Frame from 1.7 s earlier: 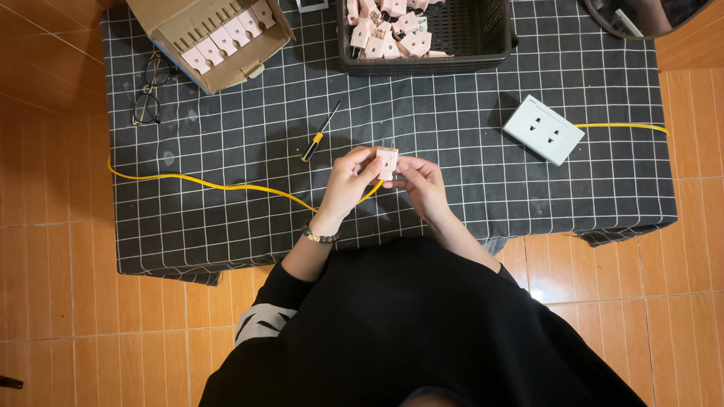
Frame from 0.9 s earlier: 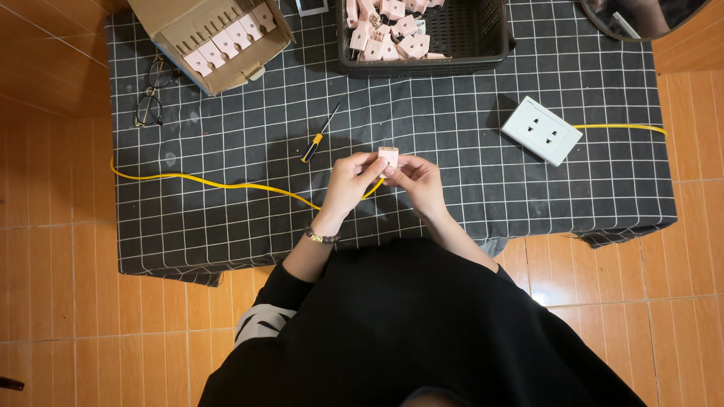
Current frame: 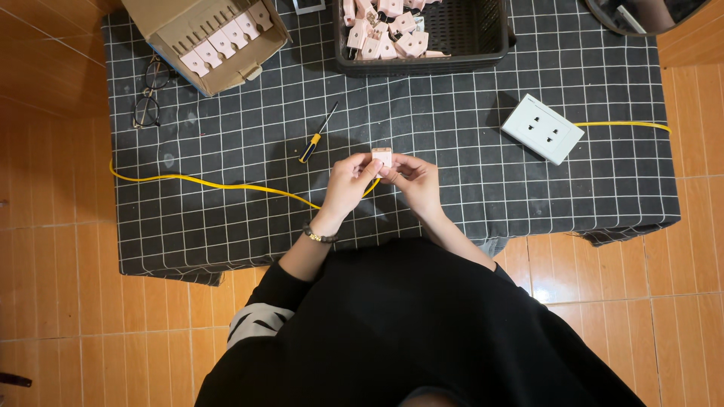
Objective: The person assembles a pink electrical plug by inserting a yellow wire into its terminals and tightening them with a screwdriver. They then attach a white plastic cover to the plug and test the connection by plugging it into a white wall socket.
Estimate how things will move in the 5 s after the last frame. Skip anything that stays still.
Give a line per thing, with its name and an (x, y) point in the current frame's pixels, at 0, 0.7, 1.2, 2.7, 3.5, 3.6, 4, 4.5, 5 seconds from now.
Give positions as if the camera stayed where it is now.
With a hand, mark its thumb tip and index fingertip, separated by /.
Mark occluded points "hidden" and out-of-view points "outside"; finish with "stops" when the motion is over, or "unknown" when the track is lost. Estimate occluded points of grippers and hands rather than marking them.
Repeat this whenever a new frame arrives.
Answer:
pink plug with yellow wire: (381, 161) (386, 164) (386, 159) (391, 143) stops
yellow and blue screwdriver: (317, 136) (317, 136) (317, 136) (353, 167) (363, 162) (368, 164) (360, 162) (360, 163) (366, 166)
left hand: (381, 161)/(381, 156) (380, 157)/(385, 156) (375, 154)/(383, 155) (355, 173)/(351, 162) (368, 165)/(353, 163) (371, 169)/(360, 167) (362, 168)/(357, 160) (364, 170)/(358, 161) (375, 174)/(370, 171)
right hand: (379, 167)/(385, 154) (387, 169)/(383, 152) (385, 166)/(387, 150) (381, 150)/(387, 144) stops

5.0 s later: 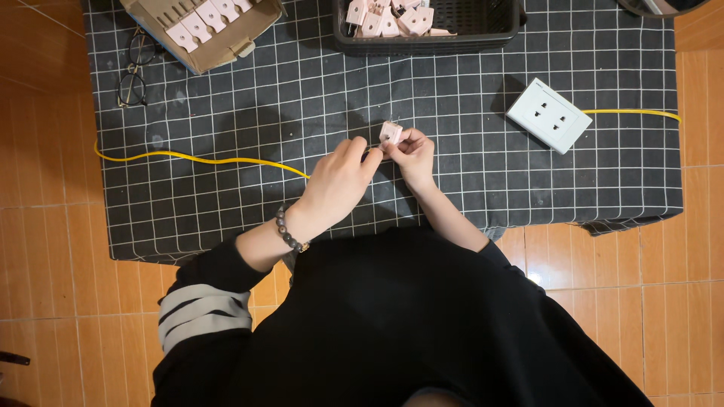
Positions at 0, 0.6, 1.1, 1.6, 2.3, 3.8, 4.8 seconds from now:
yellow and blue screwdriver: (365, 154) (354, 146) (373, 152) (354, 148) (347, 154) (376, 143) (373, 144)
left hand: (374, 162)/(369, 159) (355, 151)/(352, 142) (364, 162)/(360, 160) (352, 156)/(351, 148) (358, 151)/(348, 154) (378, 151)/(370, 144) (376, 150)/(369, 125)

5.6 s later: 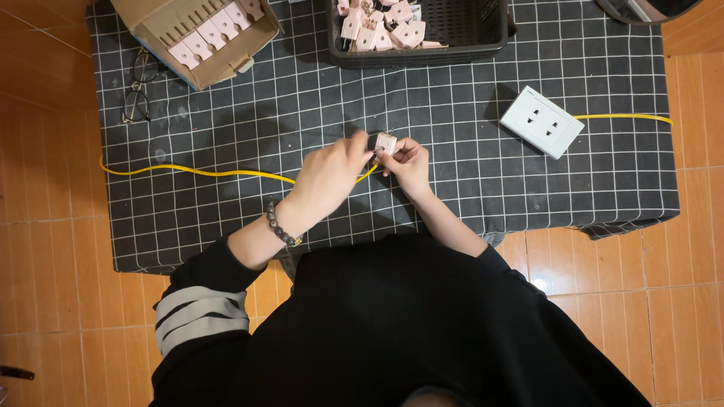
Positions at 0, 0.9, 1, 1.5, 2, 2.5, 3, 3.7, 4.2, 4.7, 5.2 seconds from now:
pink plug with yellow wire: (386, 145) (386, 145) (386, 144) (387, 143) (388, 144) (389, 143) (393, 170) (369, 192) (379, 178) (359, 161) (339, 151)
yellow and blue screwdriver: (369, 153) (371, 152) (363, 151) (362, 153) (360, 147) (299, 116) stops
white socket box with yellow cord: (542, 122) (542, 122) (542, 122) (542, 122) (542, 122) (542, 122) (542, 122) (542, 122) (432, 142) (373, 161) (373, 158)
left hand: (371, 156)/(362, 138) (373, 157)/(368, 149) (371, 152)/(356, 135) (373, 162)/(361, 142) (358, 156)/(366, 154) (302, 125)/(302, 113) (385, 190)/(369, 154) (371, 203)/(377, 198) (370, 190)/(375, 180) (370, 168)/(368, 155) (348, 157)/(344, 143)
right hand: (376, 153)/(386, 151) (378, 152)/(388, 151) (376, 152)/(387, 151) (378, 150)/(388, 149) (379, 150)/(388, 148) (386, 149)/(389, 132) (392, 175)/(400, 146) (506, 152)/(564, 104) (427, 171)/(447, 121) (378, 185)/(383, 136) (378, 185)/(386, 135)

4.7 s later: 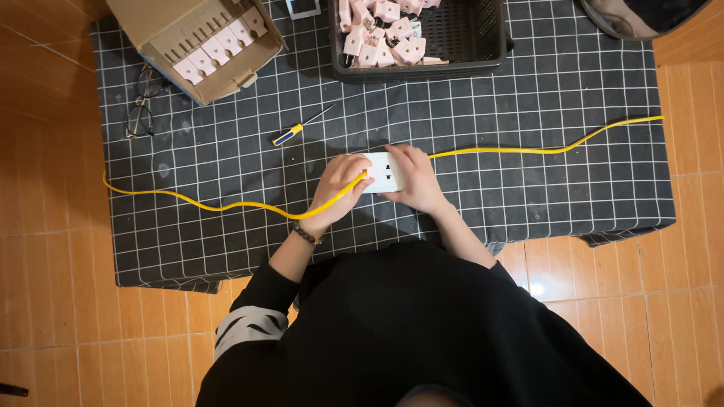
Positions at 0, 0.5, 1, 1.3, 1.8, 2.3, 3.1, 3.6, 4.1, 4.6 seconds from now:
pink plug with yellow wire: (362, 172) (343, 163) (368, 173) (363, 169) stops
left hand: (373, 179)/(371, 166) (351, 168)/(347, 155) (382, 178)/(380, 168) (373, 171)/(370, 160) (374, 192)/(363, 150) (376, 194)/(355, 147) (375, 195)/(362, 151) (376, 195)/(365, 155) (375, 195)/(361, 151) (376, 194)/(357, 148)
right hand: (380, 195)/(385, 147) (380, 195)/(388, 146) (376, 201)/(385, 147) (376, 200)/(385, 148) (378, 199)/(387, 148) (379, 201)/(399, 141) (378, 199)/(396, 140) (378, 200)/(391, 147) (379, 199)/(389, 148) (380, 200)/(393, 143)

